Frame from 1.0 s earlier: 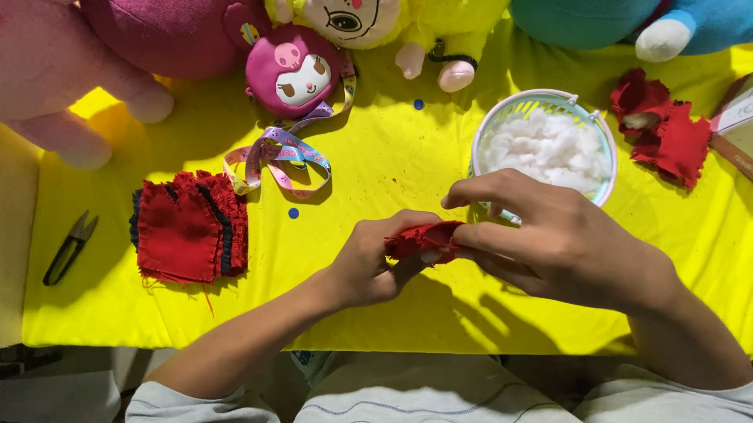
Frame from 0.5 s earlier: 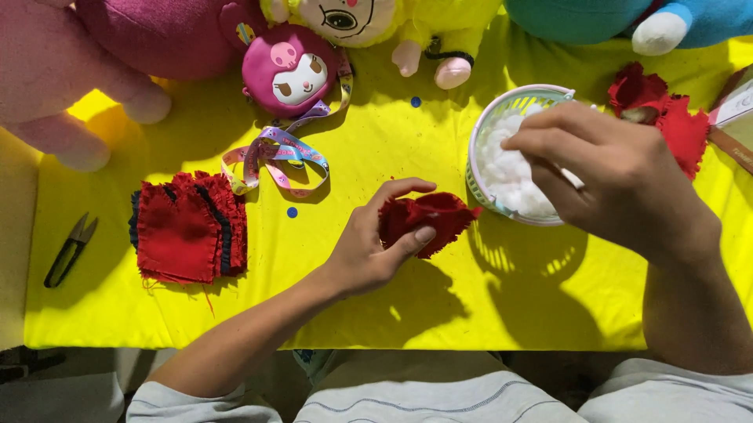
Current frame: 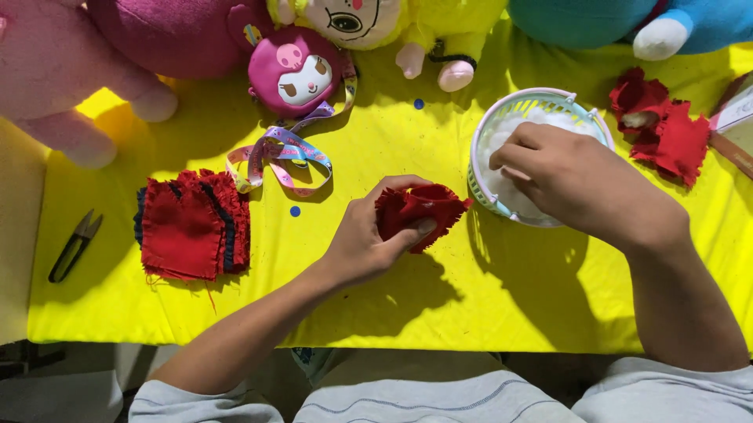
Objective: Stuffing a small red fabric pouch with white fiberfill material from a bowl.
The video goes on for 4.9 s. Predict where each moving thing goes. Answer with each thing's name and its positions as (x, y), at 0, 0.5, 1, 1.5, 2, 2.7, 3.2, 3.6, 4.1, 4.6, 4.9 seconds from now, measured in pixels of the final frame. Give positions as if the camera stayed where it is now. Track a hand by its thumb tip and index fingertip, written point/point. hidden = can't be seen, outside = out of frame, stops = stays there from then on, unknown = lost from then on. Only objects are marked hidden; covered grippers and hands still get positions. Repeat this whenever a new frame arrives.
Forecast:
small red fabric pouch: (420, 215) (421, 215) (421, 216) (425, 218) (425, 217) (423, 240) (427, 236) (430, 244) (431, 245) (432, 230) (432, 235)
tuft of white fiberfill: hidden hidden hidden hidden (502, 188) (442, 235) hidden hidden hidden hidden hidden
left hand: (426, 228)/(426, 187) (430, 227)/(429, 190) (429, 227)/(426, 189) (431, 229)/(429, 193) (432, 235)/(431, 197) (440, 256)/(445, 222) (434, 254)/(435, 224) (436, 258)/(443, 229) (437, 259)/(440, 229) (440, 250)/(441, 210) (441, 255)/(447, 217)
right hand: (508, 181)/(507, 171) (526, 165)/(505, 143) (517, 158)/(509, 141) (515, 168)/(504, 150) (497, 183)/(493, 173) (447, 243)/(450, 232) (437, 256)/(430, 229) (443, 282)/(433, 238) (445, 279)/(432, 238) (476, 219)/(469, 205) (473, 225)/(464, 216)

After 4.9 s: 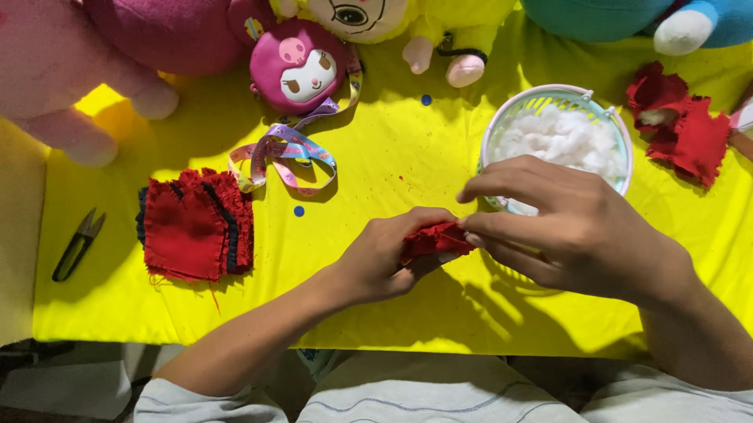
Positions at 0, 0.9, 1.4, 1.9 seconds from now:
right hand: (482, 233)/(472, 223) (477, 250)/(464, 229) (473, 256)/(463, 241) (465, 255)/(477, 251)

